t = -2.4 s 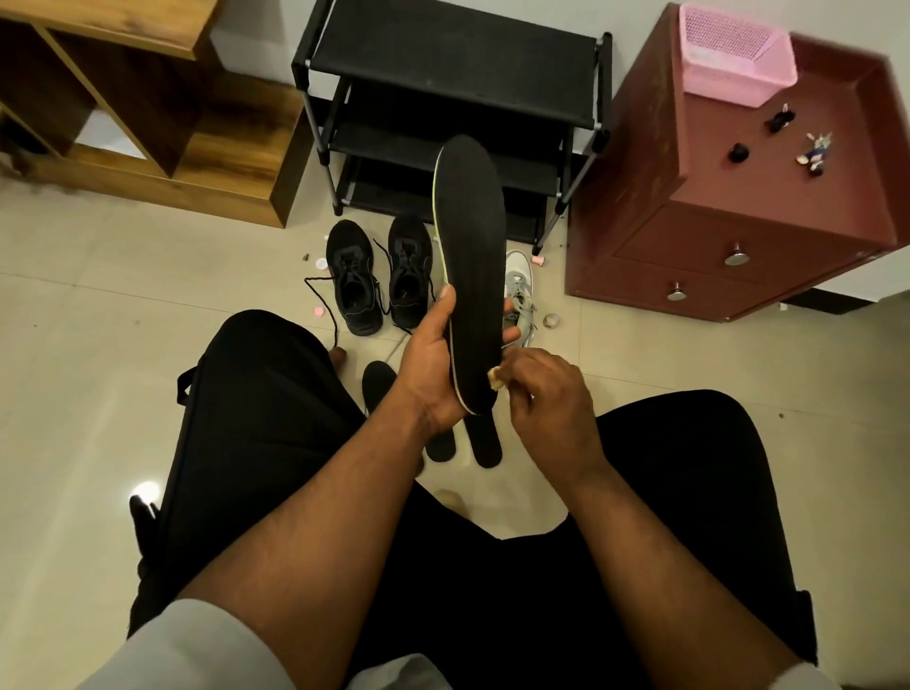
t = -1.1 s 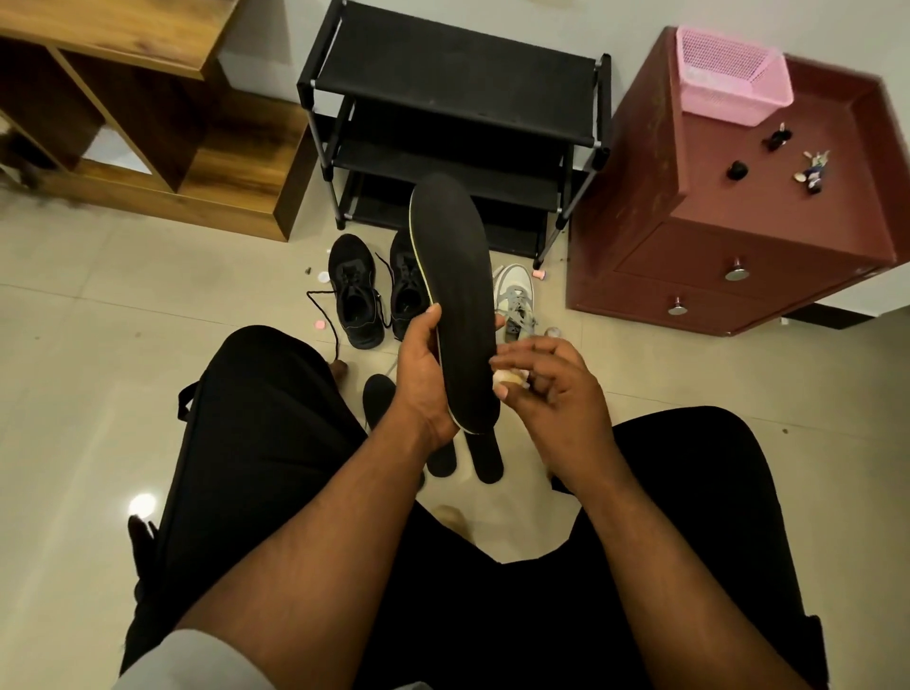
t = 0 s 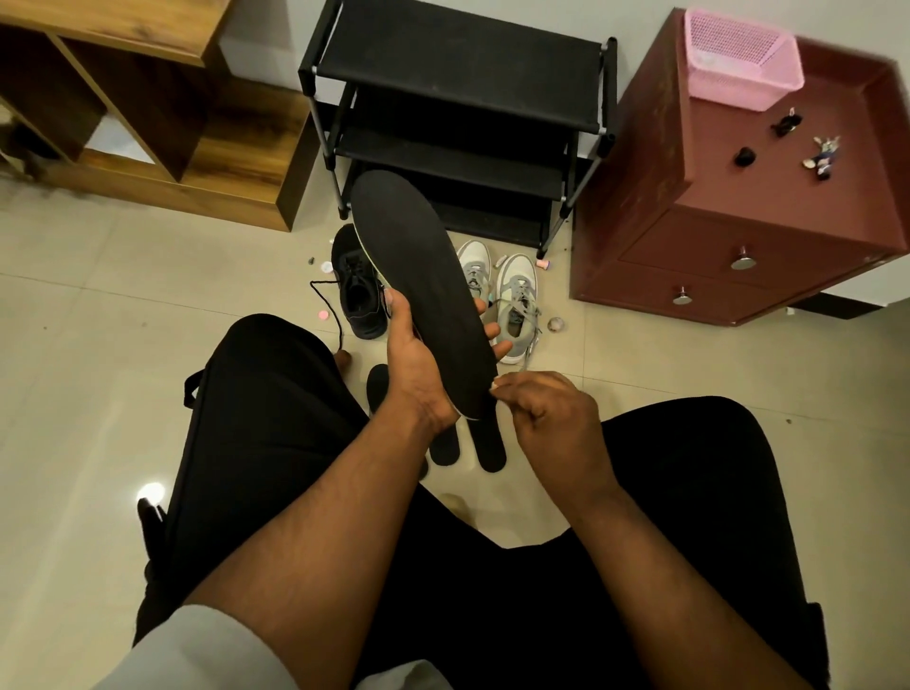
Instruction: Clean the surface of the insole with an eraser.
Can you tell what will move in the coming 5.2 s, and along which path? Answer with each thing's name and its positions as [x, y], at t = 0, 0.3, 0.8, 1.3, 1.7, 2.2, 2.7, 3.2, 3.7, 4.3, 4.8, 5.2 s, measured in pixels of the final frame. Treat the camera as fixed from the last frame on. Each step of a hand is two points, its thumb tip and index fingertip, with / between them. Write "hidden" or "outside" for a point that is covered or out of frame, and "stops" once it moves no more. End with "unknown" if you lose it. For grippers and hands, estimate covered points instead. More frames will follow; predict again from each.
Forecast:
black insole with yellow edge: [431, 292] [444, 289] [474, 286] [493, 294] [491, 295] [452, 312] [462, 338] [457, 333] [458, 317] [462, 364] [478, 368] [473, 374]
small pale yellow eraser: [495, 386] [487, 378] [472, 364] [494, 344] [520, 339] [503, 391] [492, 342] [484, 337] [442, 348] [473, 333] hidden hidden
left hand: [397, 286]/[489, 303] [418, 286]/[511, 314] [444, 286]/[522, 326] [460, 295]/[532, 331] [459, 289]/[523, 322] [397, 260]/[477, 263] [402, 264]/[506, 294] [408, 263]/[504, 280] [416, 277]/[495, 286] [416, 274]/[499, 288] [421, 282]/[492, 289] [408, 274]/[497, 289]
right hand: [510, 401]/[494, 386] [508, 395]/[489, 376] [493, 370]/[477, 362] [515, 360]/[496, 343] [539, 353]/[523, 335] [505, 400]/[506, 380] [497, 346]/[488, 330] [494, 345]/[479, 328] [463, 353]/[446, 343] [485, 350]/[467, 337] [504, 325]/[492, 313] [487, 327]/[472, 318]

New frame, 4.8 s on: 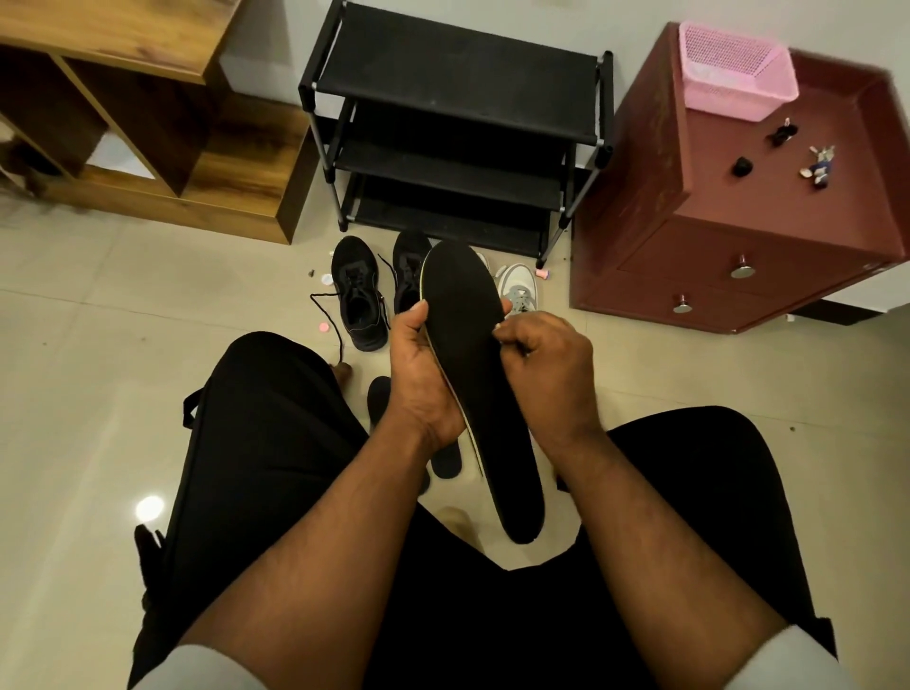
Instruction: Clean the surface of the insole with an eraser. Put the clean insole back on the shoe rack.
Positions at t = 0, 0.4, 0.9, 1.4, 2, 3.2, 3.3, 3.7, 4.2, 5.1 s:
black insole with yellow edge: [481, 387] [476, 394] [488, 411] [492, 415] [472, 429] [490, 422] [486, 415] [456, 347] [538, 384] [527, 425]
small pale yellow eraser: hidden hidden hidden hidden hidden hidden hidden [507, 441] [557, 356] [540, 397]
left hand: [423, 302]/[493, 308] [410, 295]/[498, 308] [420, 302]/[494, 302] [417, 292]/[493, 308] [409, 297]/[487, 302] [418, 297]/[485, 299] [403, 295]/[476, 301] [375, 249]/[446, 250] [519, 320]/[522, 318] [511, 386]/[497, 381]
right hand: [506, 344]/[494, 332] [489, 346]/[474, 338] [504, 332]/[495, 321] [501, 322]/[491, 312] [430, 334]/[417, 334] [477, 284]/[465, 282] [482, 314]/[472, 309] [512, 448]/[502, 442] [554, 354]/[555, 343] [540, 395]/[538, 386]

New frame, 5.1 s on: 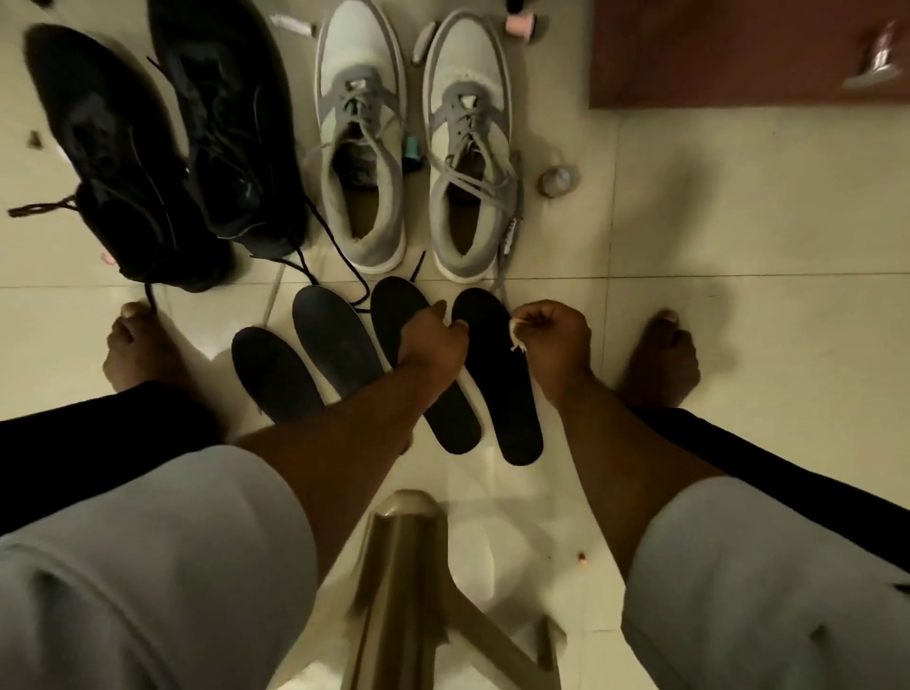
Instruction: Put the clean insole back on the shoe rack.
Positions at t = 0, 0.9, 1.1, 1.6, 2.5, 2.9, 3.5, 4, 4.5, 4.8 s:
black insole with yellow edge: [500, 376] [490, 306] [490, 306] [490, 306] [490, 306] [485, 366] [479, 411] [362, 181] outside outside
black insole with yellow edge: [434, 391] [434, 391] [434, 391] [434, 391] [434, 391] [418, 355] [384, 400] outside outside outside

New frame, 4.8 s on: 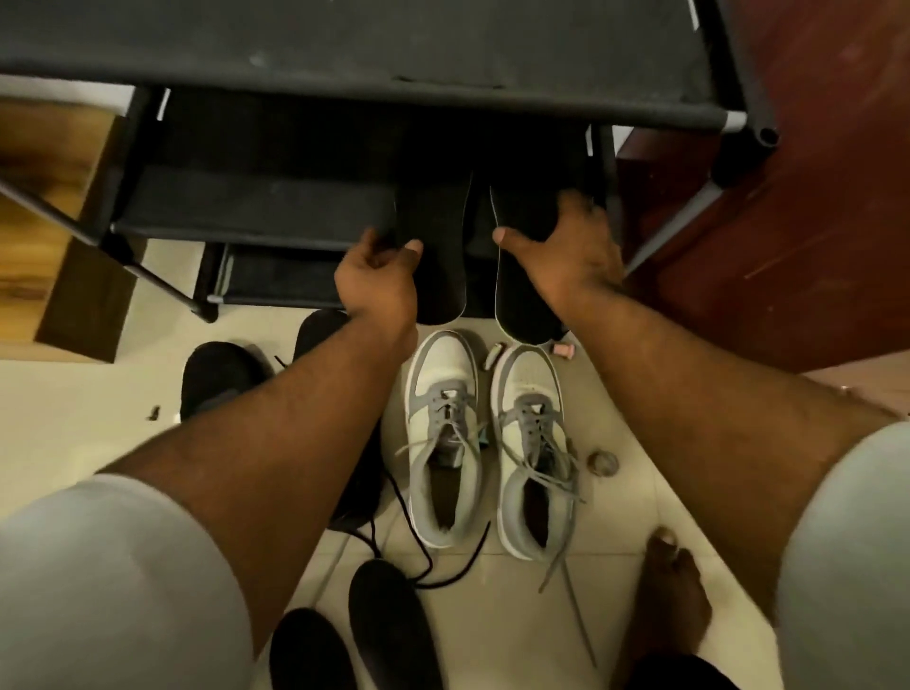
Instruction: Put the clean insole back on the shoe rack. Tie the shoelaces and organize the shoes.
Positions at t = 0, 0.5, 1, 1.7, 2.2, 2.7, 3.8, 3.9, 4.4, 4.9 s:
black insole with yellow edge: [434, 228] [437, 216] [462, 196] [462, 205] stops
dark grey insole: [394, 633] [394, 633] [394, 633] [394, 633] [403, 668] [393, 664] [275, 275] [279, 254] [275, 192] [272, 175]
dark grey insole: [310, 654] [310, 654] [310, 654] [310, 654] outside outside [179, 275] [196, 255] [205, 181] [199, 170]
left hand: [418, 245]/[383, 231] [434, 309]/[431, 309] [460, 269]/[456, 269] [398, 461]/[399, 462] outside outside [162, 366]/[106, 307] [185, 334]/[135, 288] [227, 257]/[182, 229] [211, 234]/[155, 227]
right hand: [501, 223]/[555, 193] [505, 316]/[513, 310] [512, 276]/[521, 274] [468, 485]/[476, 477] outside outside [272, 369]/[289, 353] [271, 335]/[282, 319] [284, 272]/[292, 257] [296, 247]/[310, 260]

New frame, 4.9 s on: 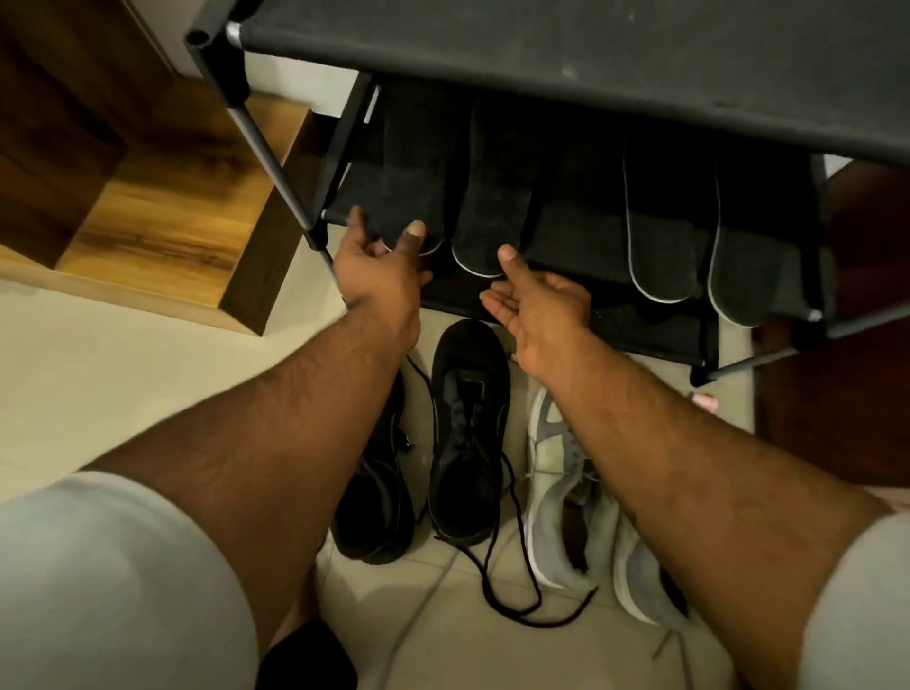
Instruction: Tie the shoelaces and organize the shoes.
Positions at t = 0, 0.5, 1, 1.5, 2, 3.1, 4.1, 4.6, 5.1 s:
dark grey insole: [498, 185] [501, 232] stops
dark grey insole: [419, 171] [417, 209] stops
white and grey sneaker: [647, 569] [647, 569] [701, 545] outside outside outside [683, 687] outside hidden
left hand: [415, 233]/[357, 219] [649, 571]/[639, 536] [658, 575]/[652, 568] outside outside outside outside/[631, 675] outside/[594, 686] outside
right hand: [495, 257]/[500, 271] [727, 615]/[732, 605] [696, 602]/[699, 576] outside outside outside outside outside unknown

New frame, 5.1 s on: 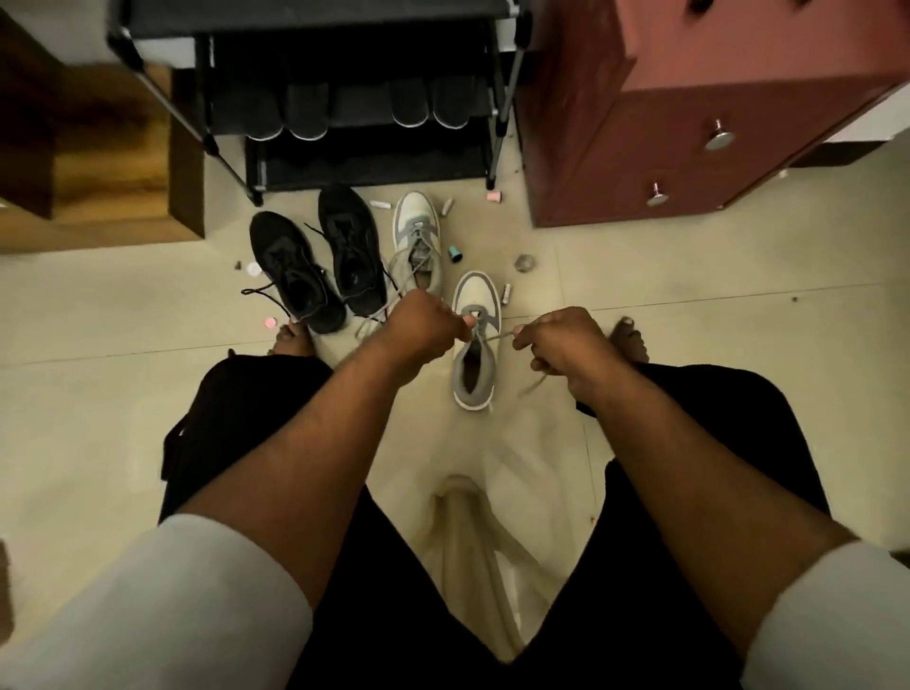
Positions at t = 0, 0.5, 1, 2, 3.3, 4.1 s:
white and grey sneaker: [476, 340] [473, 382] [469, 372] [462, 334] [467, 350] [468, 350]
left hand: [471, 323]/[460, 342] [509, 389]/[513, 391] [503, 351]/[506, 345] [441, 281]/[441, 282] [448, 394]/[451, 400] [459, 404]/[463, 400]
right hand: [512, 336]/[517, 343] [491, 361]/[482, 370] [525, 332]/[511, 340] [462, 339]/[453, 337] [474, 394]/[472, 397] [476, 408]/[467, 411]

